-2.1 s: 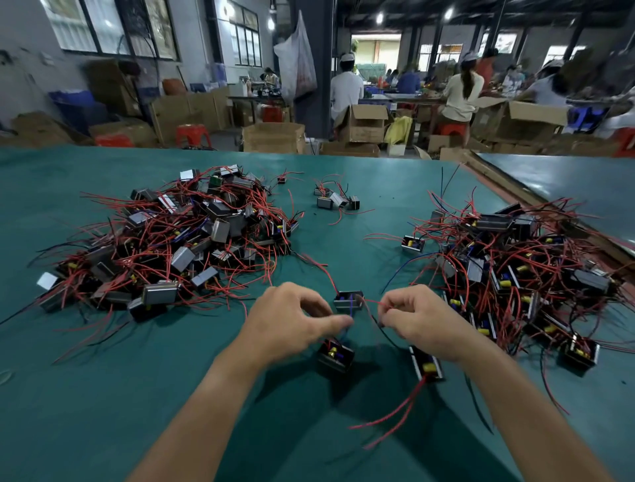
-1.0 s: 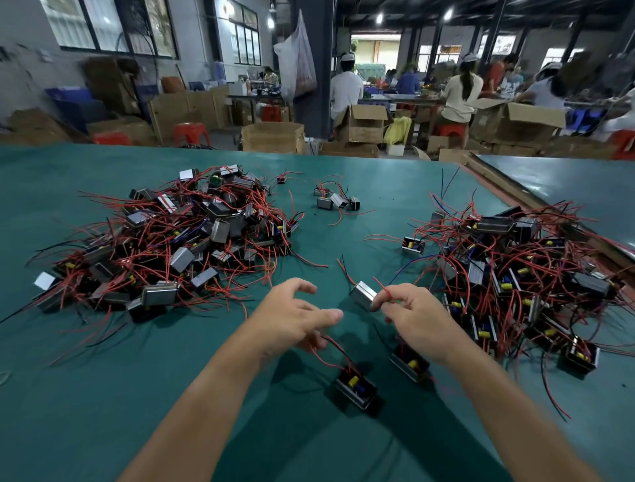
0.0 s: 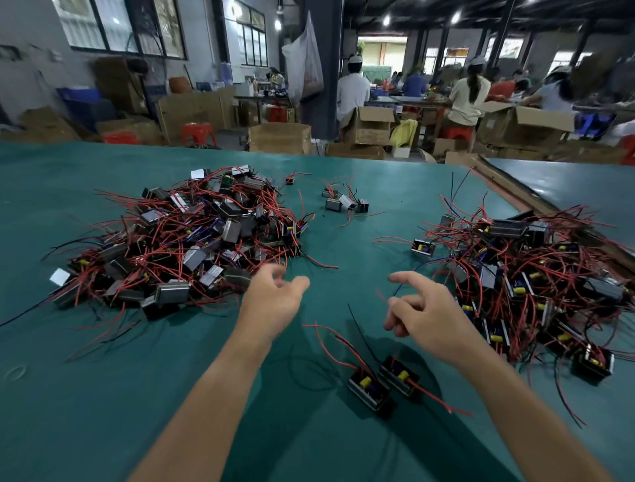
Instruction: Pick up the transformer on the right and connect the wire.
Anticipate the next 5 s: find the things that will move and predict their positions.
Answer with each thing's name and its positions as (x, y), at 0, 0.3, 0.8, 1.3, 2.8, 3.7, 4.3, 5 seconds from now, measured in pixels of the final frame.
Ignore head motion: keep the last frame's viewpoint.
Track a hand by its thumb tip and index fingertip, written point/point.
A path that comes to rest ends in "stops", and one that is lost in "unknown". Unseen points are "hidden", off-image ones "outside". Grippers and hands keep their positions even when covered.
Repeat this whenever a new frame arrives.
black transformer module with red and black wires: (399, 376) (398, 378) (418, 407) (417, 403) (417, 396) stops
black transformer module with red and black wires: (368, 389) (368, 388) (354, 368) (356, 365) (359, 365) (372, 362) (357, 359) (361, 366)
small silver module with wires: (237, 279) (249, 286) stops
left hand: (306, 274)/(289, 269) (347, 335)/(325, 324) (342, 311)/(328, 287) (347, 316)/(348, 295) (361, 319)/(353, 309) (368, 307)/(365, 316) (369, 305)/(377, 309) (376, 332)/(376, 323)
right hand: (391, 297)/(386, 281) (373, 315)/(371, 328) (394, 332)/(388, 341) (381, 315)/(382, 335) (364, 338)/(373, 336) (378, 333)/(375, 331) (369, 314)/(380, 327) (372, 319)/(379, 320)

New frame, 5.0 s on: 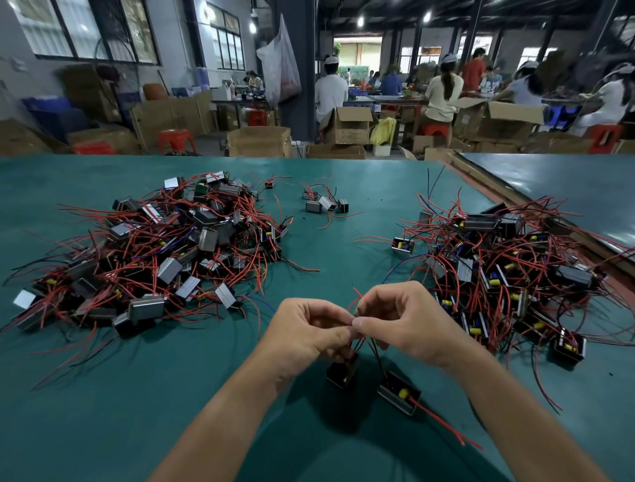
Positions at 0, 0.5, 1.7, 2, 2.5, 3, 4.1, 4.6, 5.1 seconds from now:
left hand: (356, 336)/(355, 326) (355, 337)/(346, 325) (354, 333)/(356, 333) (364, 345)/(364, 337) (364, 331)/(369, 338) (372, 345)/(370, 342) (363, 331)/(365, 338) (371, 337)/(366, 353) (379, 342)/(362, 361)
right hand: (351, 323)/(358, 324) (358, 320)/(367, 334) (368, 316)/(361, 316) (357, 324)/(353, 322) (355, 323)/(352, 322) (356, 324)/(364, 325) (361, 317)/(364, 326) (356, 324)/(363, 334) (361, 327)/(367, 332)

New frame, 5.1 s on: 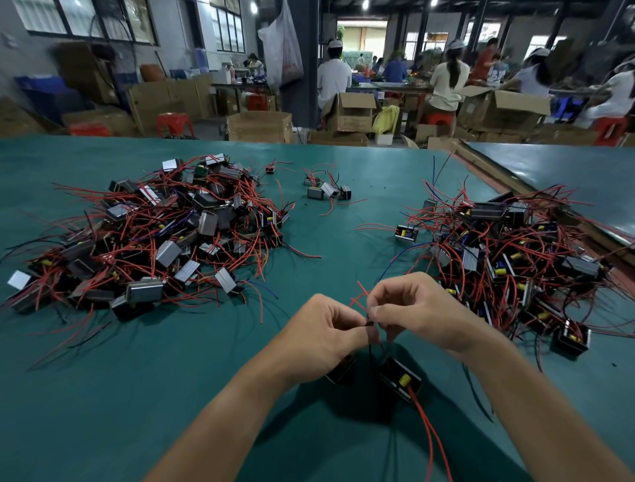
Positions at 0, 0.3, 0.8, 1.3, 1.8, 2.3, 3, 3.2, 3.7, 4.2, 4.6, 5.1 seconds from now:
black transformer module with red and black wires: (401, 379) (402, 379) (402, 379) (404, 379) (395, 389) (398, 396) stops
left hand: (384, 329)/(366, 349) (364, 320)/(362, 350) (375, 326)/(381, 344) (367, 323)/(378, 337) (368, 319)/(352, 340) (365, 335)/(373, 356) (366, 336)/(368, 354) (369, 338)/(375, 354) (371, 331)/(380, 349) (367, 329)/(375, 347) (372, 333)/(376, 350) (360, 307)/(357, 324)
right hand: (365, 314)/(372, 319) (368, 305)/(373, 311) (365, 313)/(369, 312) (366, 313)/(367, 323) (370, 316)/(379, 330) (368, 334)/(371, 329) (366, 341)/(373, 334) (366, 338)/(377, 336) (369, 323)/(381, 333) (365, 324)/(359, 324) (372, 330)/(383, 340) (370, 314)/(378, 336)

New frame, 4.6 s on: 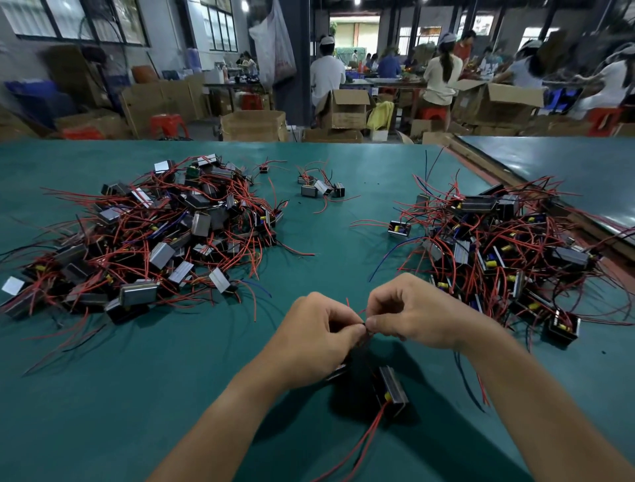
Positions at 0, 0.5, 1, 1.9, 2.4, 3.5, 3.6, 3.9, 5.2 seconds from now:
black transformer module with red and black wires: (390, 391) (390, 389) (390, 390) (395, 368) (390, 370) stops
black transformer module with red and black wires: (336, 372) (331, 364) (331, 368) (329, 366) (331, 370) (324, 359) (324, 359) (325, 361) (334, 365)
left hand: (364, 327)/(367, 344) (351, 301)/(348, 319) (353, 315)/(350, 323) (345, 304)/(344, 309) (362, 338)/(355, 349) (340, 319)/(324, 323) (341, 316)/(324, 322) (356, 315)/(350, 320) (352, 317)/(364, 323)
right hand: (363, 324)/(374, 333) (361, 308)/(370, 330) (346, 334)/(349, 335) (373, 273)/(369, 284) (374, 280)/(371, 283) (372, 295)/(372, 301) (372, 294)/(371, 301) (367, 292)/(368, 296) (354, 313)/(358, 320)

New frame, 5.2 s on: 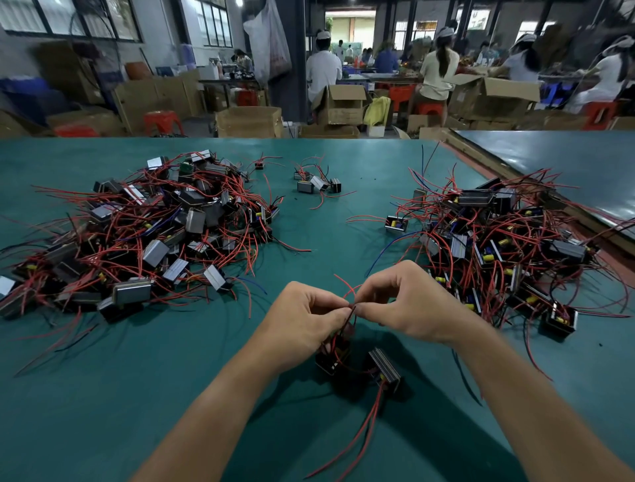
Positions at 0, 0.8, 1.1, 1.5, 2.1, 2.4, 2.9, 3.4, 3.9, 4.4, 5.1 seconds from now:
left hand: (348, 312)/(360, 319) (346, 309)/(353, 315) (348, 326)/(328, 322) (328, 345)/(328, 329) (344, 315)/(337, 306) (343, 315)/(345, 309) (345, 318)/(318, 296) (350, 327)/(327, 303) (345, 314)/(347, 321) (340, 309)/(348, 312) (346, 321)/(346, 334)
right hand: (350, 309)/(354, 315) (353, 299)/(360, 305) (360, 289)/(378, 291) (347, 310)/(351, 314) (345, 305)/(347, 312) (348, 303)/(348, 306) (346, 313)/(344, 309) (347, 315)/(345, 310) (348, 313)/(343, 308) (351, 309)/(348, 296) (346, 313)/(345, 310)

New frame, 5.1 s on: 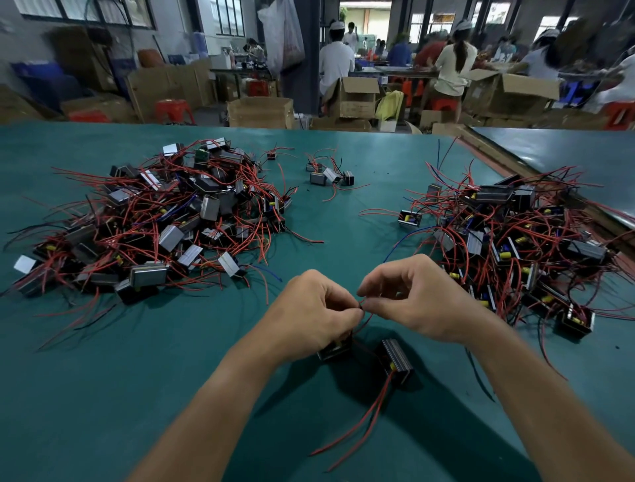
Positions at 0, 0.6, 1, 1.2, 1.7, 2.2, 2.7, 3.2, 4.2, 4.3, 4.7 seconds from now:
black transformer module with red and black wires: (335, 348) (334, 348) (328, 348) (330, 347) (336, 354) (334, 351) (333, 352) (334, 353) (342, 345) (348, 342) (338, 346)
left hand: (359, 312)/(360, 325) (368, 318)/(366, 325) (360, 306)/(358, 320) (356, 304)/(356, 318) (365, 313)/(366, 317) (363, 307)/(361, 316) (363, 310)/(360, 319) (366, 311)/(363, 317) (371, 308)/(368, 312) (372, 310)/(369, 314) (374, 298)/(364, 309)
right hand: (360, 304)/(360, 301) (362, 309)/(374, 321) (358, 296)/(372, 306) (357, 296)/(356, 307) (364, 310)/(375, 323) (361, 303)/(362, 312) (362, 305)/(364, 316) (366, 308)/(376, 323) (369, 315)/(383, 317) (371, 320)/(383, 316) (368, 300)/(379, 316)

